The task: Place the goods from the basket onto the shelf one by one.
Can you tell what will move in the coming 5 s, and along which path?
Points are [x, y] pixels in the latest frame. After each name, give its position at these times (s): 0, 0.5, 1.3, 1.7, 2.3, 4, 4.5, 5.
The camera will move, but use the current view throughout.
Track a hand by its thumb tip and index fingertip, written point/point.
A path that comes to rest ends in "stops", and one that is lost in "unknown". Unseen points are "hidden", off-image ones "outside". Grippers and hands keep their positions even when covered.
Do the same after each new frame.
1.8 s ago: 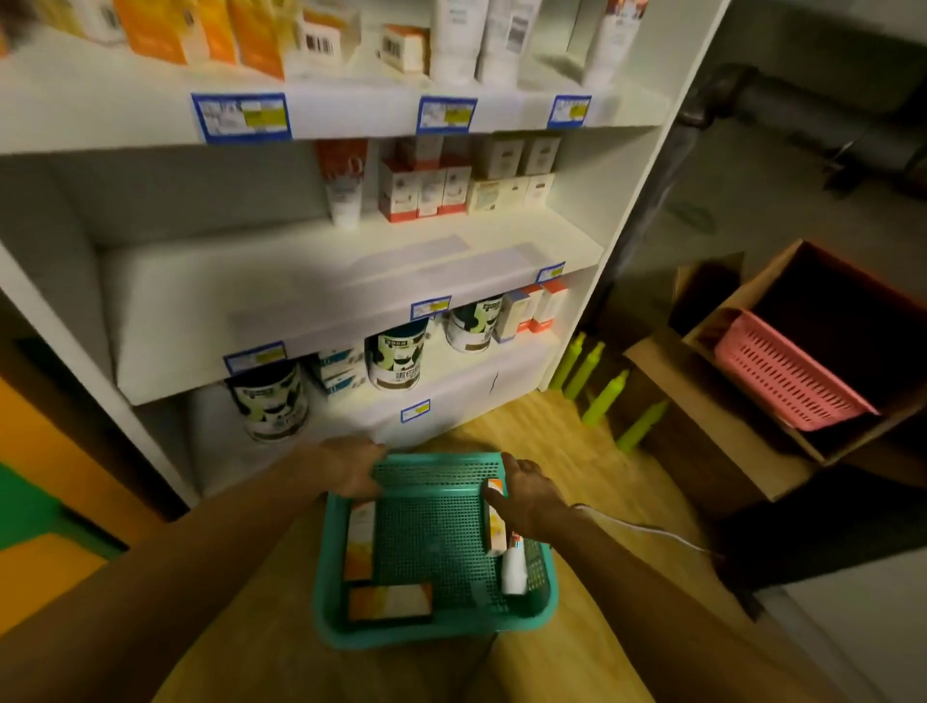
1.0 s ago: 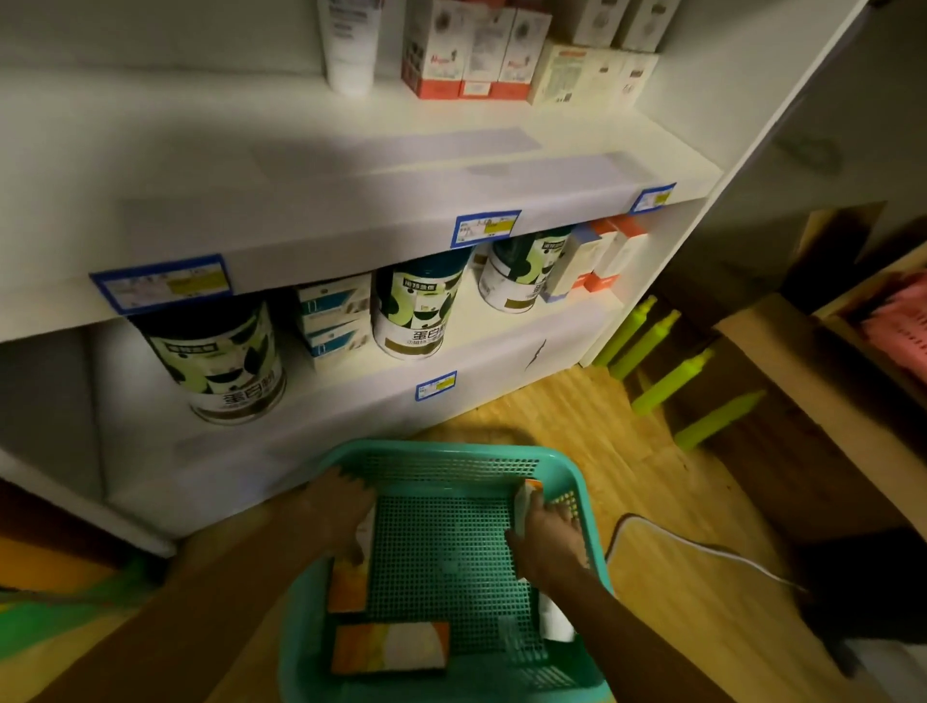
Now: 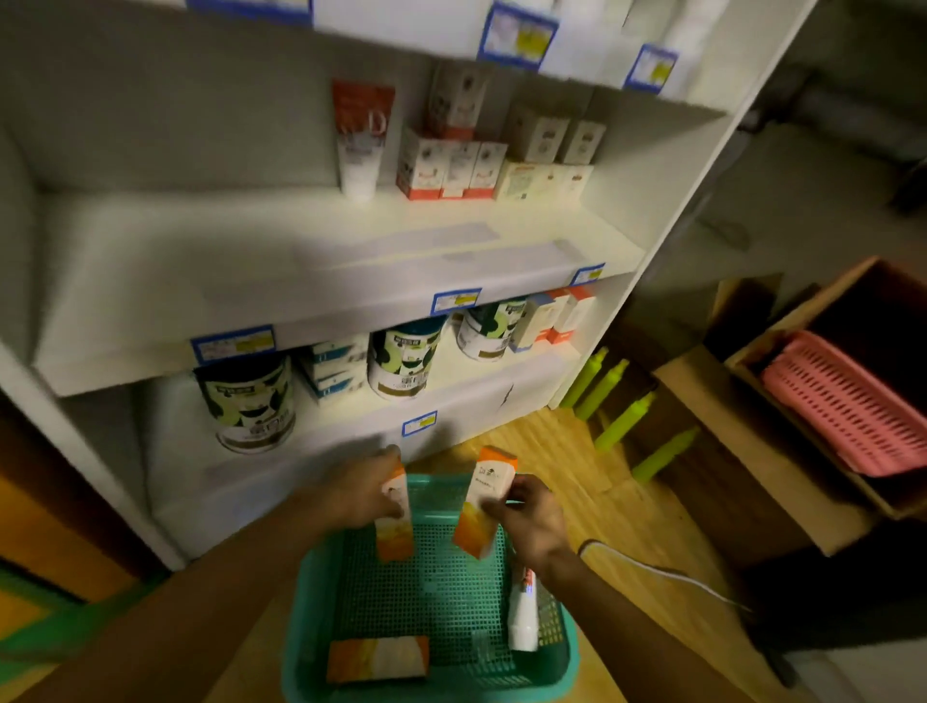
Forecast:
orange and white carton: [392, 517] [329, 384] outside outside outside hidden hidden hidden
orange and white carton: [485, 502] [504, 405] outside outside outside hidden hidden hidden
red and white tube: [523, 606] [523, 606] [523, 606] [523, 606] [523, 606] [523, 606] [521, 589] [511, 585]
left hand: [404, 508]/[399, 475] [356, 357]/[343, 286] unknown
right hand: [485, 512]/[499, 493] [500, 416]/[538, 313] outside outside outside [503, 629]/[530, 573] [493, 622]/[521, 610] [511, 580]/[513, 606]

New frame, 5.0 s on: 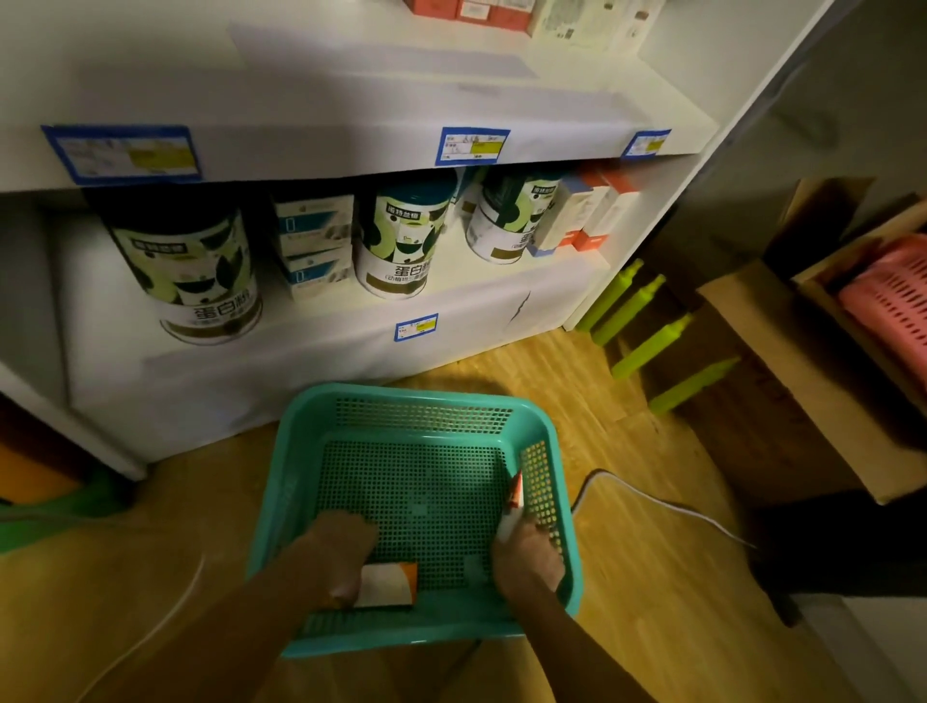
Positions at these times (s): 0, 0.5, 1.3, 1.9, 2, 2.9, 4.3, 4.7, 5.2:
orange and white carton: [371, 586] [409, 492] hidden hidden hidden outside outside outside outside
red and white tube: [511, 512] [525, 474] outside hidden outside outside outside outside outside
left hand: [346, 590]/[359, 554] [422, 509]/[404, 485] outside unknown
right hand: [512, 506]/[512, 533] [502, 506]/[525, 493] [897, 79]/outside outside outside outside outside outside unknown

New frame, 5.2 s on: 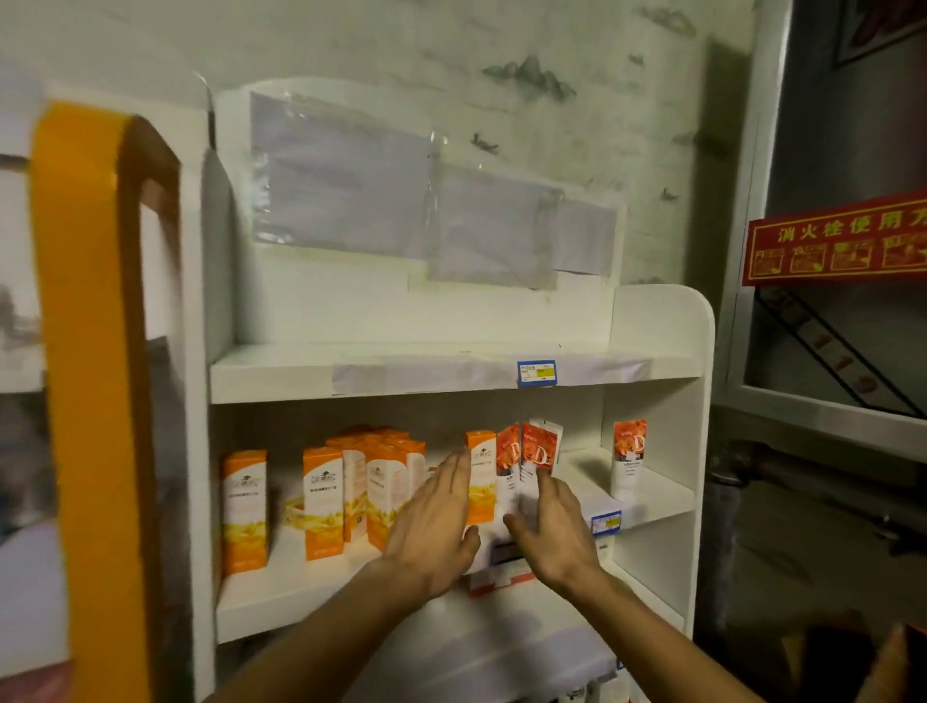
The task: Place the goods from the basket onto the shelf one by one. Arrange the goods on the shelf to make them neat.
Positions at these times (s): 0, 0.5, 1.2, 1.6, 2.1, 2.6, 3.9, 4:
orange and white carton: [323, 502] [323, 502] [323, 502] [323, 502] [315, 507] [297, 520] [278, 521] [279, 525]
orange and white carton: [245, 512] [245, 512] [245, 512] [243, 539] [244, 534] [242, 532] hidden hidden
left hand: [483, 519]/[471, 438] [369, 519]/[346, 436] [313, 499]/[302, 415] [260, 502]/[272, 445] [251, 477]/[268, 448] [258, 471]/[255, 460] [290, 500]/[272, 438] [302, 488]/[291, 429]
right hand: [504, 507]/[532, 467] [414, 539]/[444, 480] [387, 497]/[418, 445] [339, 487]/[340, 426] [318, 479]/[317, 444] [303, 487]/[305, 449] [345, 482]/[365, 427] [348, 486]/[370, 428]

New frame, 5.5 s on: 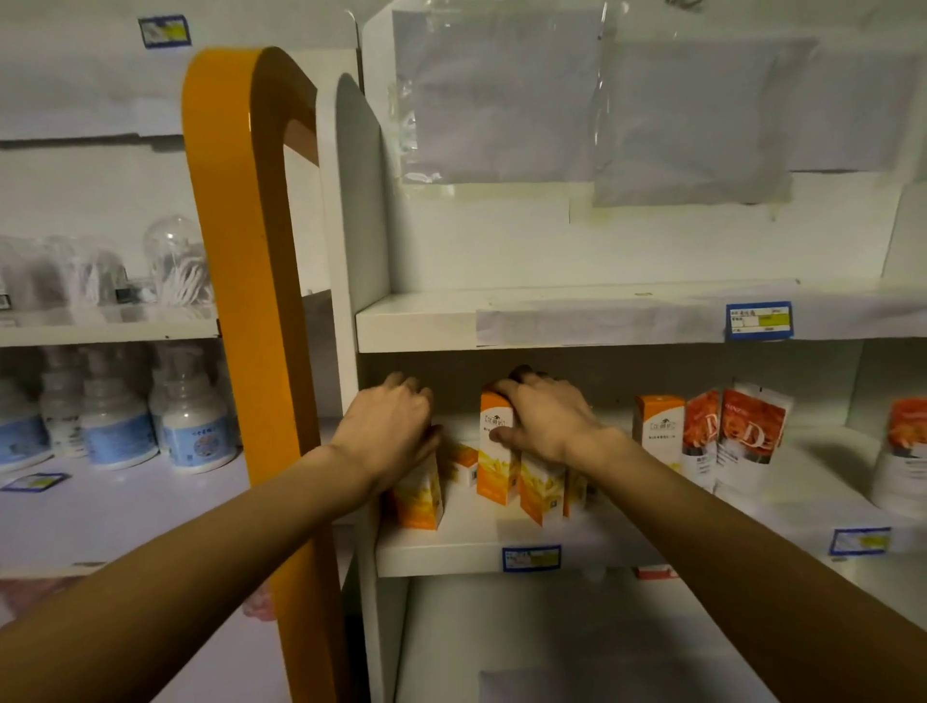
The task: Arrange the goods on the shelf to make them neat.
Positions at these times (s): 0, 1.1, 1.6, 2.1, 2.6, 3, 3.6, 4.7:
orange and white carton: [419, 487] [394, 516] [397, 499] [396, 500] [395, 502] [396, 498] [398, 496] [399, 475]
orange and white carton: [461, 464] [461, 464] [461, 464] [461, 464] [450, 471] [452, 477] [461, 495] [453, 498]
orange and white carton: [497, 449] [490, 454] [492, 479] [497, 444] stops
left hand: [451, 419]/[431, 398] [443, 469]/[424, 381] [413, 481]/[423, 382] [413, 476]/[424, 391] [411, 478]/[420, 393] [407, 476]/[419, 391] [415, 475]/[420, 393] [404, 473]/[408, 383]
right hand: [488, 431]/[491, 384] [487, 435]/[483, 395] [463, 428]/[451, 383] [466, 479]/[461, 441] [469, 499]/[483, 482] [473, 514]/[459, 481] [460, 514]/[462, 493] [454, 505]/[479, 498]

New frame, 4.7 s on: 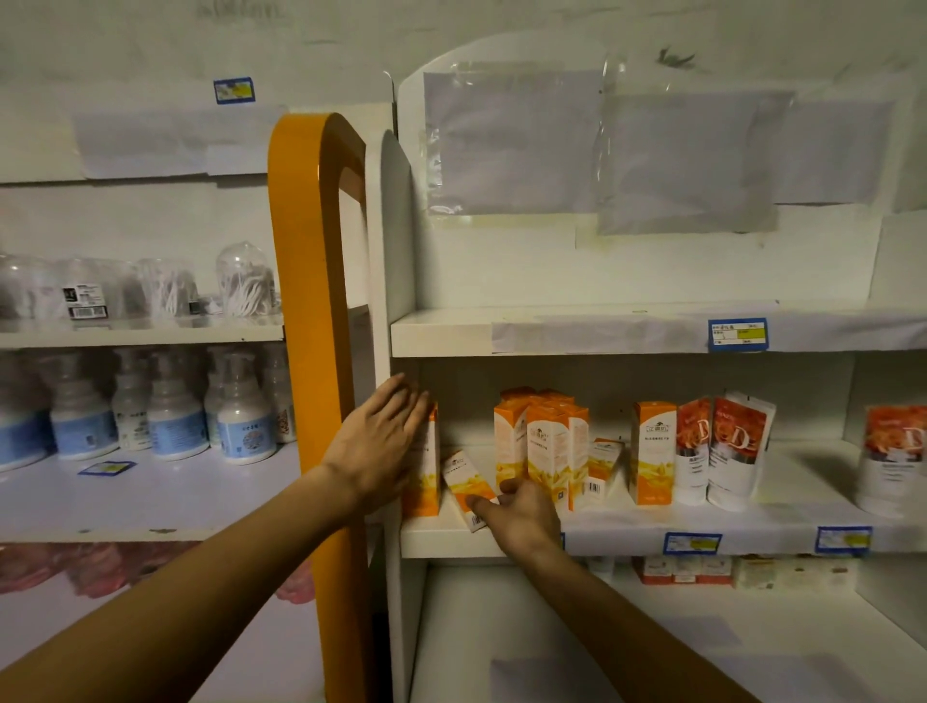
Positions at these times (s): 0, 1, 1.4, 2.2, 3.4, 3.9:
orange and white carton: [423, 464] [420, 466] [421, 468] [412, 484] stops
orange and white carton: [469, 488] [452, 466] stops
orange and white carton: [510, 445] [510, 445] [510, 445] [505, 454] [475, 433] hidden
left hand: [428, 462]/[433, 384] [426, 482]/[430, 394] [437, 472]/[431, 395] [457, 483]/[442, 397] [443, 472]/[447, 396] [445, 473]/[447, 390]
right hand: [470, 493]/[492, 490] [450, 504]/[459, 472] [451, 498]/[462, 474] [508, 433]/[494, 398] [469, 402]/[467, 397] [457, 409]/[458, 397]

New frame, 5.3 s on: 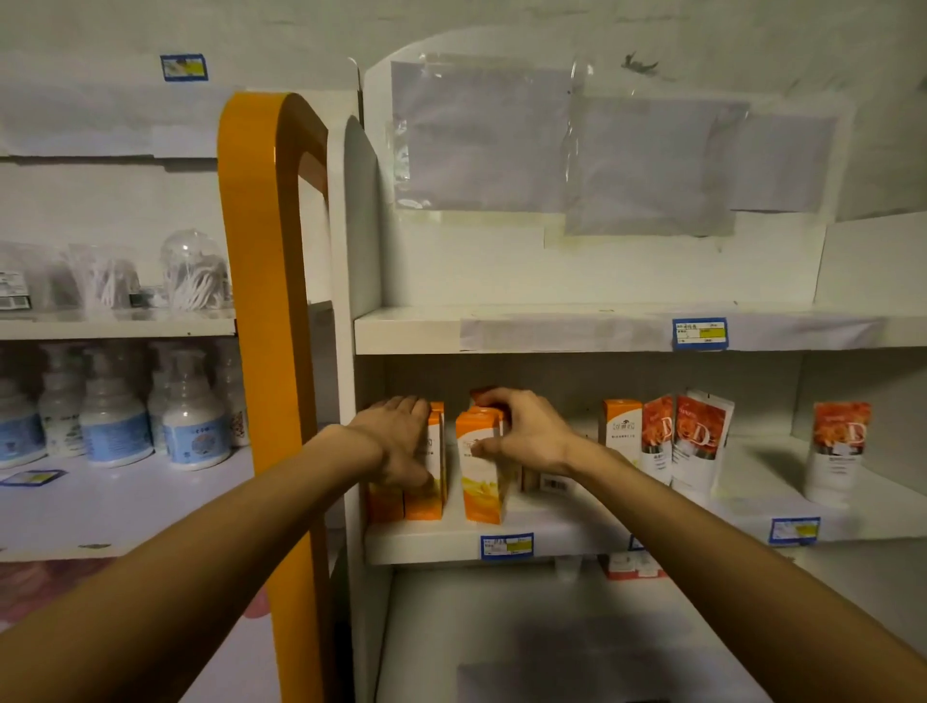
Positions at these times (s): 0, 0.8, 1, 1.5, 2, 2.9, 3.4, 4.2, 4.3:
orange and white carton: [479, 467] [463, 462] [464, 462] [462, 461] [454, 453] [456, 458] stops
left hand: [434, 477]/[431, 396] [433, 446]/[428, 406] [428, 443]/[426, 416] [424, 439]/[426, 408] [429, 438]/[430, 407] [431, 447]/[434, 404] [431, 444]/[432, 409] [451, 445]/[438, 392] [455, 441]/[446, 385]
right hand: [476, 446]/[478, 397] [458, 437]/[449, 394] [457, 435]/[449, 400] [464, 444]/[458, 406] [456, 439]/[452, 399] [456, 451]/[457, 408] [453, 457]/[455, 412] [474, 393]/[483, 385] [497, 389]/[499, 379]

